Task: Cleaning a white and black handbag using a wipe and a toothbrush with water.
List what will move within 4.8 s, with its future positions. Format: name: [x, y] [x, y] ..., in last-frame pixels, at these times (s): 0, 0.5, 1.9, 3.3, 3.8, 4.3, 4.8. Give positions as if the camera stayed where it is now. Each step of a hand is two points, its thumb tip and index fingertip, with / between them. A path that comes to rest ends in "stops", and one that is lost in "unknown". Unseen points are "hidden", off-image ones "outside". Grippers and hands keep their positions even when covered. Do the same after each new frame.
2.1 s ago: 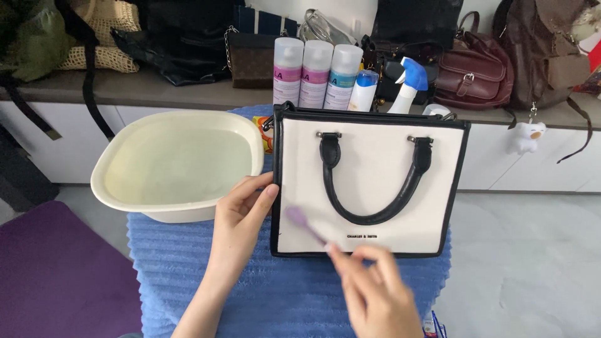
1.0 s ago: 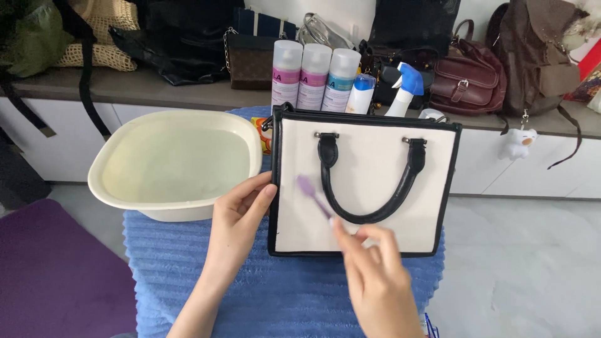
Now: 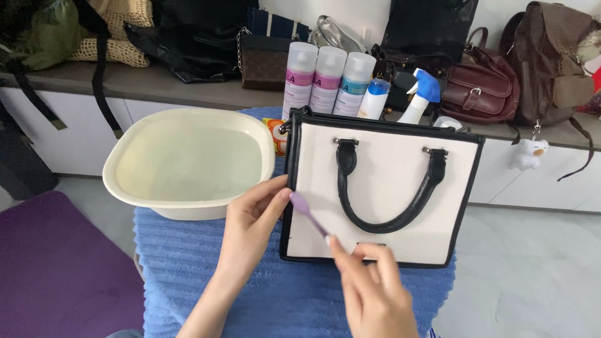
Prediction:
purple and white toothbrush: [326, 236] [346, 197] [324, 179] [429, 166] [404, 167] [400, 171] [481, 171]
right hand: [349, 264]/[334, 236] [361, 245]/[348, 208] [342, 227]/[329, 186] [437, 180]/[432, 169] [414, 183]/[410, 170] [411, 190]/[409, 177] [488, 187]/[485, 176]

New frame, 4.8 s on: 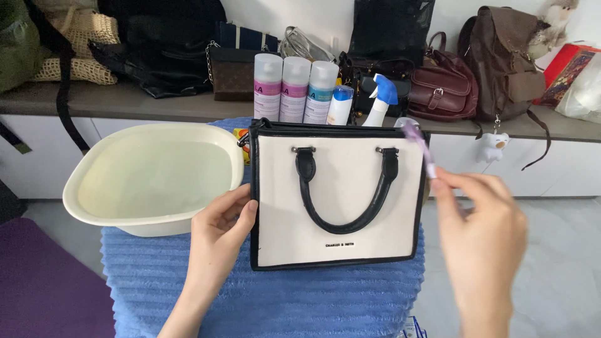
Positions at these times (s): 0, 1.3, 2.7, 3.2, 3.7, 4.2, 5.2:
purple and white toothbrush: [430, 167] [332, 165] [333, 199] [335, 212] [341, 217] [353, 223] [395, 203]
left hand: [253, 207]/[252, 186] [253, 206]/[251, 185] [253, 207]/[253, 188] [254, 207]/[260, 193] [254, 208]/[261, 196] stops
right hand: [437, 182]/[434, 171] [340, 183]/[337, 169] [348, 214]/[341, 201] [348, 226]/[342, 213] [355, 228]/[347, 215] [367, 235]/[363, 222] [399, 221]/[400, 208]

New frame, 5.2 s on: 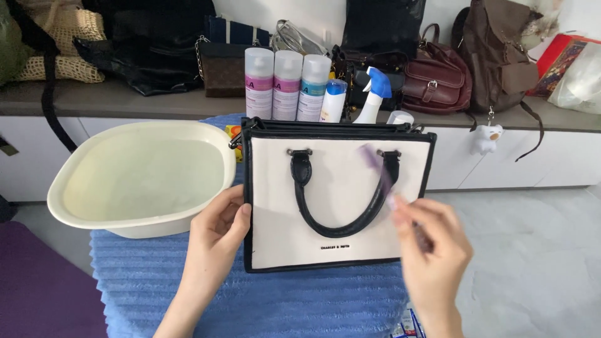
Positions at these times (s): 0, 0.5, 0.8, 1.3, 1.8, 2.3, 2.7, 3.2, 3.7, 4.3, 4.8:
purple and white toothbrush: [391, 196] [351, 228] [350, 216] [357, 230] [366, 232] [360, 221] [394, 245] [429, 233] [401, 256] [377, 267] [402, 249]
right hand: [395, 214]/[395, 201] [366, 234]/[357, 228] [372, 216]/[364, 217] [382, 225]/[375, 230] [389, 234]/[372, 233] [375, 227]/[361, 220] [410, 250]/[394, 242] [438, 242]/[432, 233] [405, 267]/[404, 254] [384, 276]/[383, 264] [412, 256]/[406, 248]

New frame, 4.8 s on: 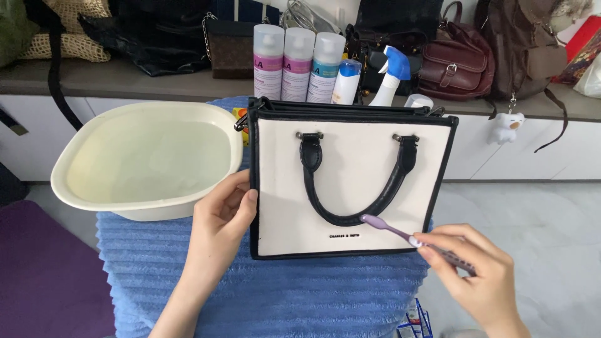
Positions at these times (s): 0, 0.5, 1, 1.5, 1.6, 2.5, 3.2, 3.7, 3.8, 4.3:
purple and white toothbrush: [413, 240] [454, 200] [414, 248] [410, 247] [406, 251] [435, 217] [442, 210] [444, 202] [438, 205] [428, 225]
right hand: [424, 248]/[418, 239] [465, 205]/[462, 197] [434, 253]/[424, 245] [449, 250]/[429, 244] [448, 256]/[424, 249] [459, 227]/[448, 219] [467, 218]/[453, 208] [463, 211]/[453, 203] [457, 213]/[451, 205] [452, 227]/[443, 220]

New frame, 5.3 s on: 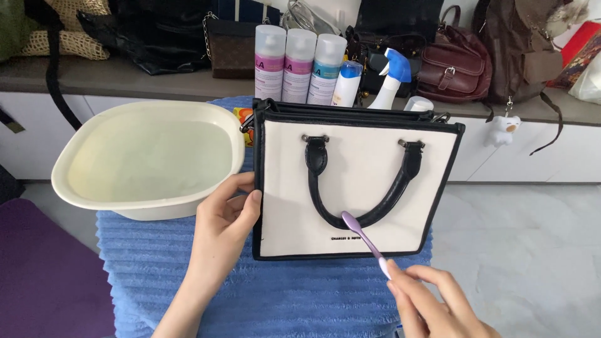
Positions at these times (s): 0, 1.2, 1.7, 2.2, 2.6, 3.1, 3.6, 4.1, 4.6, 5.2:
purple and white toothbrush: [383, 264] [349, 259] [341, 251] [368, 265] [358, 258] [340, 242] [333, 228] [387, 262] [422, 219] [428, 226]
right hand: [409, 277]/[394, 263] [357, 278]/[351, 263] [351, 268]/[343, 254] [377, 283]/[372, 266] [366, 276]/[362, 264] [348, 259]/[340, 245] [342, 252]/[334, 232] [391, 281]/[391, 265] [429, 229]/[432, 225] [432, 240]/[438, 227]

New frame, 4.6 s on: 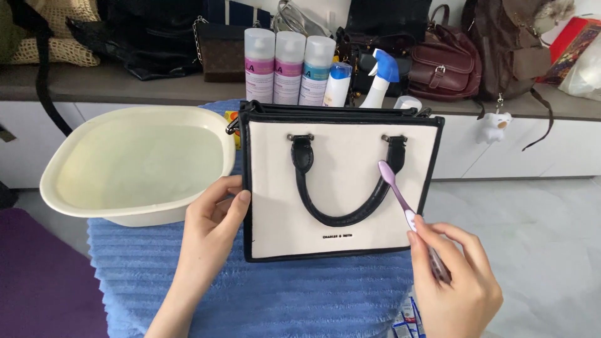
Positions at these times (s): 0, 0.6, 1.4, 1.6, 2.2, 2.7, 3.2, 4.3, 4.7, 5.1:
purple and white toothbrush: [410, 217] [416, 224] [417, 210] [416, 226] [419, 202] [409, 200] [404, 203] [388, 239] [323, 236] [339, 256]
right hand: [418, 226]/[420, 223] [420, 238]/[426, 224] [426, 223]/[427, 212] [422, 240]/[425, 228] [422, 222]/[425, 209] [413, 217]/[414, 205] [409, 219]/[410, 207] [390, 252]/[392, 242] [332, 255]/[324, 241] [347, 271]/[342, 257]

